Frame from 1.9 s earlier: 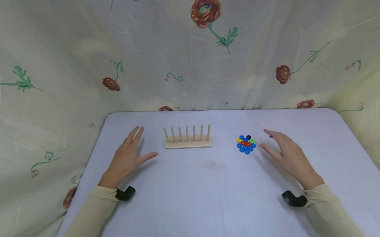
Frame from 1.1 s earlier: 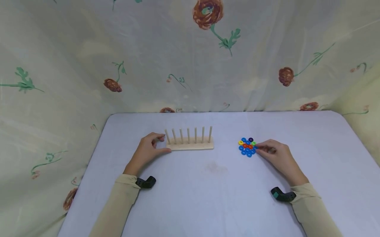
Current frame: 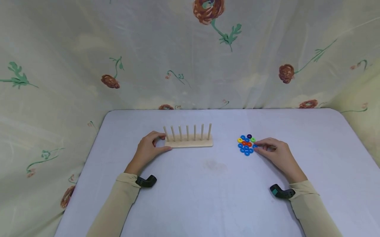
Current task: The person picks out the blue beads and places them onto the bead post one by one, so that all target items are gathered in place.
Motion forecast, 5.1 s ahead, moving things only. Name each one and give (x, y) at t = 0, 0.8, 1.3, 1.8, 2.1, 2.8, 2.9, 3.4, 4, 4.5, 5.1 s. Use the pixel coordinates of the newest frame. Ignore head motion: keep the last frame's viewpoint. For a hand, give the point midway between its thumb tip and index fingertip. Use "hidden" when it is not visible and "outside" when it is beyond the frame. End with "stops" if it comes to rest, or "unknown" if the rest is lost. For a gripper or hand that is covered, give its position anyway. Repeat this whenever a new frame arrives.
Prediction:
blue ring bead: (255, 146) (253, 144) (240, 137) (223, 129) (210, 124) (172, 126) (169, 124) (165, 126) (169, 141) stops
right hand: (254, 145) (252, 143) (240, 136) (223, 128) (212, 124) (176, 125) (173, 125) (169, 126) (169, 126) (170, 126) (193, 128)

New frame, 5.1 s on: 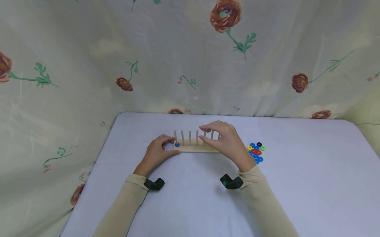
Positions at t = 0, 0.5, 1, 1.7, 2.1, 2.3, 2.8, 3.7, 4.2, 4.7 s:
blue ring bead: (261, 159) (261, 159) (261, 159) (261, 159) (260, 159) (260, 158) (262, 157) (258, 149) (249, 143) (234, 136)
right hand: (203, 132) (229, 139) (252, 149) (261, 158) (261, 158) (260, 158) (261, 157) (258, 150) (248, 143) (235, 136)

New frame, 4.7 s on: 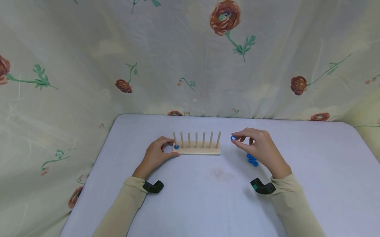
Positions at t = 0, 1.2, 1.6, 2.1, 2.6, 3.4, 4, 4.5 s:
blue ring bead: (233, 138) (187, 131) (177, 131) (174, 131) (174, 132) (177, 145) stops
right hand: (234, 138) (190, 131) (181, 130) (179, 131) (179, 131) (179, 131) (185, 129) (202, 129)

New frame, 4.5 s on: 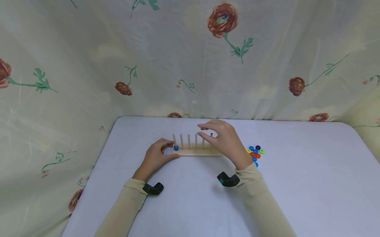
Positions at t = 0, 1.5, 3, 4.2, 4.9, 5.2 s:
blue ring bead: (256, 165) (256, 165) (255, 164) (254, 159) (233, 142) (220, 137)
right hand: (202, 130) (254, 158) (255, 162) (253, 157) (233, 143) (222, 137)

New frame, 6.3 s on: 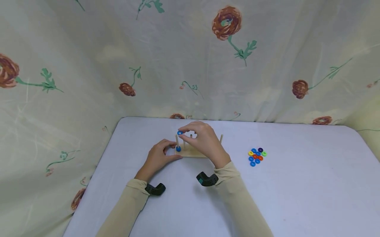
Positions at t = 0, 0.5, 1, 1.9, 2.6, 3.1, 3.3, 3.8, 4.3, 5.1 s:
blue ring bead: (180, 133) (177, 135) (176, 135) (178, 147) stops
right hand: (184, 133) (181, 134) (180, 134) (182, 133) (195, 132) (217, 133) (226, 136) (237, 148) (251, 159) (251, 162)

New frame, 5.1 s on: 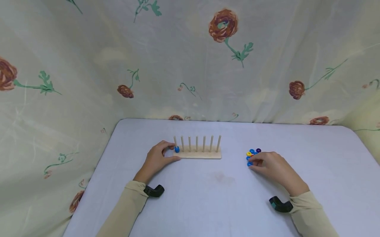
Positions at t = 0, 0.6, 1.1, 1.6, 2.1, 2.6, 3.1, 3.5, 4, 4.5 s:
blue ring bead: (250, 164) (250, 164) (248, 159) (248, 159) (243, 153) (231, 145) (215, 136) (199, 134) (181, 134) (175, 135)
right hand: (249, 163) (250, 162) (250, 159) (249, 158) (244, 153) (232, 145) (218, 137) (202, 134) (185, 134) (179, 135)

